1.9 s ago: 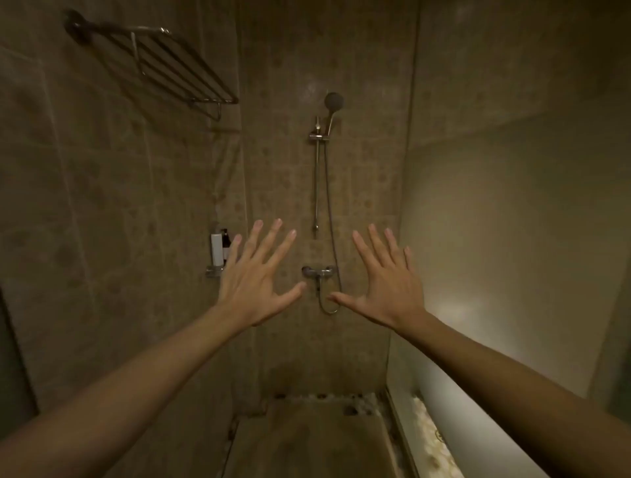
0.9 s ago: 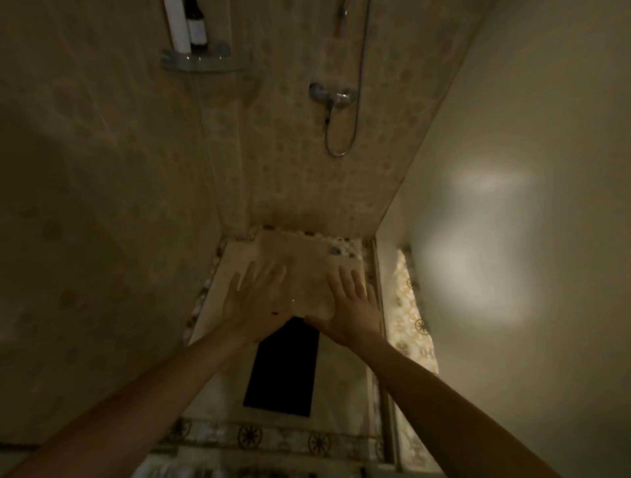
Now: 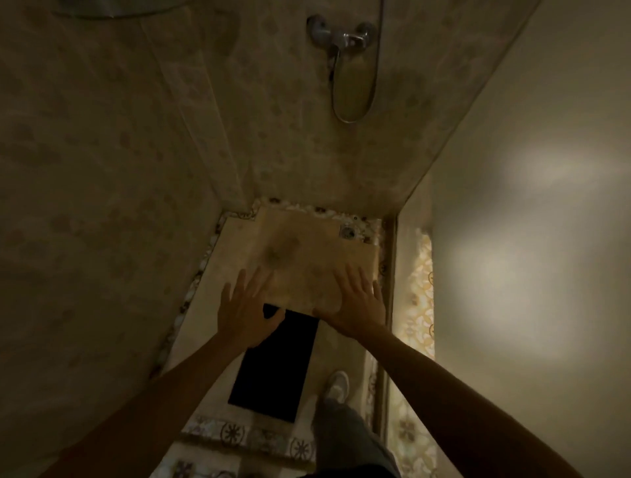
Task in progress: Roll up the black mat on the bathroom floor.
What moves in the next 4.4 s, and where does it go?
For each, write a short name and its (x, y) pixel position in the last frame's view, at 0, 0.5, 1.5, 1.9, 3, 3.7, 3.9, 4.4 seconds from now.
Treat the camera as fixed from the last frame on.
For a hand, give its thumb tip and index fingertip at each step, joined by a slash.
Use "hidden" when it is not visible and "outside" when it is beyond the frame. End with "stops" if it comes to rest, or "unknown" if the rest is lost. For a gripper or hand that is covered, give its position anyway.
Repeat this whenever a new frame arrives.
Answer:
left hand: (284, 309)/(270, 272) (326, 252)/(308, 229) (278, 224)/(254, 241) (297, 253)/(286, 280) (291, 317)/(285, 336) (302, 315)/(290, 328) (301, 317)/(292, 327) (300, 332)/(288, 334)
right hand: (315, 308)/(338, 265) (362, 248)/(374, 216) (284, 212)/(261, 204) (280, 228)/(253, 235) (275, 306)/(267, 329) (274, 307)/(276, 328) (273, 309)/(277, 325) (265, 325)/(273, 329)

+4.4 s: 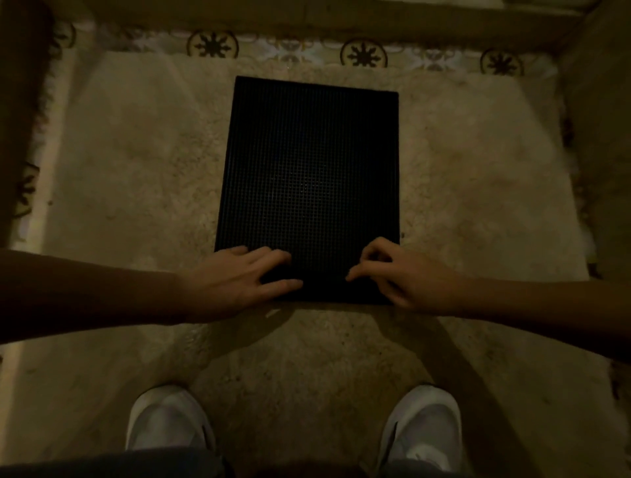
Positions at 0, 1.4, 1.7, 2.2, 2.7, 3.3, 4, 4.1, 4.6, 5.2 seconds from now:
black rubber mat: (312, 189) (313, 177) (313, 173) (313, 164) (314, 156) (313, 152) (315, 138) (316, 136) (315, 130) (318, 123)
left hand: (256, 284)/(297, 269) (274, 256)/(301, 233) (267, 242)/(308, 218) (270, 237)/(297, 201) (265, 225)/(300, 189) (267, 213)/(289, 174) (250, 174)/(281, 144) (251, 170)/(287, 134) (268, 173)/(286, 132) (287, 137)/(292, 106)
right hand: (376, 279)/(349, 275) (372, 260)/(347, 229) (368, 273)/(361, 236) (369, 244)/(347, 212) (373, 233)/(356, 200) (358, 208)/(348, 171) (355, 193)/(358, 151) (359, 186)/(357, 141) (359, 166)/(353, 125) (356, 142)/(353, 111)

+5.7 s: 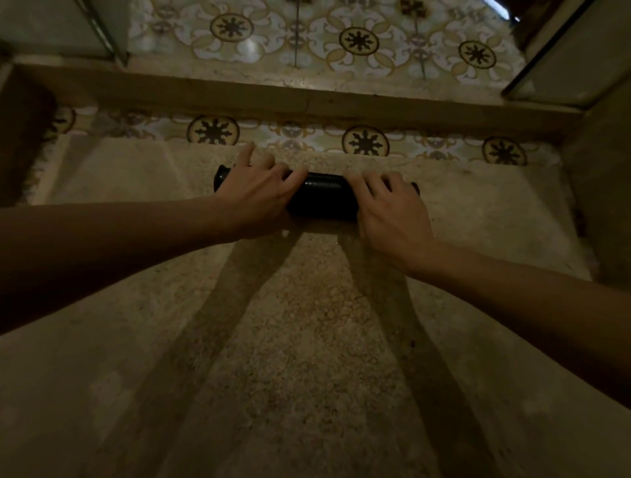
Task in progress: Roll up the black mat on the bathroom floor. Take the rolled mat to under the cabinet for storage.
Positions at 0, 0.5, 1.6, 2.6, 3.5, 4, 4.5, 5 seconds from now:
black rubber mat: (318, 195) (320, 180) (321, 172) hidden hidden hidden hidden hidden
left hand: (289, 212)/(297, 173) (280, 221)/(295, 151) (287, 188)/(298, 140) unknown
right hand: (361, 207)/(355, 173) (358, 218)/(354, 160) (358, 195)/(355, 147) unknown

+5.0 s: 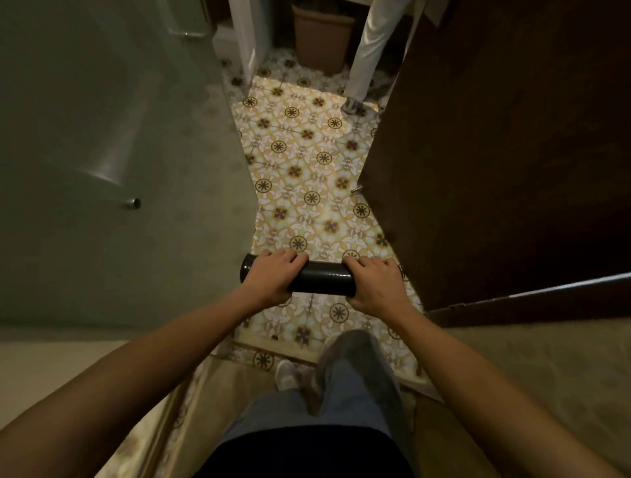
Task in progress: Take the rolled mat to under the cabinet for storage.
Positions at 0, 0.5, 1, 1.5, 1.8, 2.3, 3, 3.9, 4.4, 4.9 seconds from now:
black rubber mat: (320, 277) (338, 172) (327, 103) (290, 43) (261, 15) outside outside (175, 5) (195, 18) (194, 19)
left hand: (288, 291)/(300, 261) (315, 183)/(322, 163) (310, 114)/(311, 98) (276, 55)/(275, 40) (252, 28)/(247, 15) outside outside (161, 6)/(167, 1) (184, 20)/(189, 12) (184, 26)/(187, 13)
right hand: (350, 298)/(348, 266) (364, 186)/(360, 167) (351, 109)/(344, 94) (312, 46)/(305, 35) (281, 15)/(271, 6) outside outside (185, 10)/(185, 4) (201, 24)/(202, 15) (200, 25)/(201, 15)

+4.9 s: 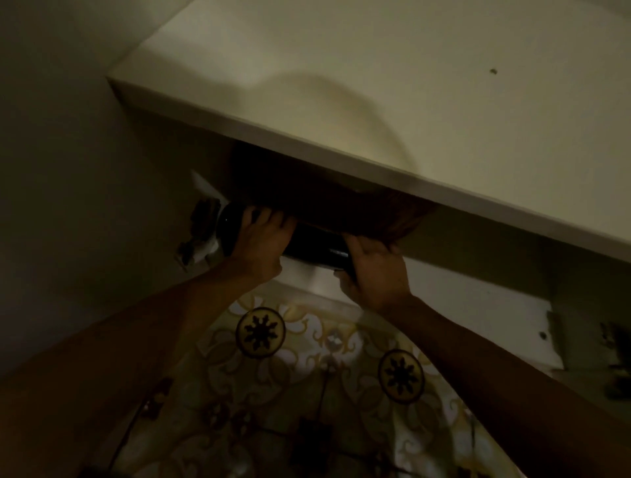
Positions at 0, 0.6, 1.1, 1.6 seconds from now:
left hand: (270, 262)/(288, 219) (270, 252)/(287, 199) (268, 261)/(289, 206) (271, 256)/(288, 208)
right hand: (340, 273)/(346, 235) (337, 262)/(348, 216) (344, 283)/(354, 228) (347, 283)/(354, 232)

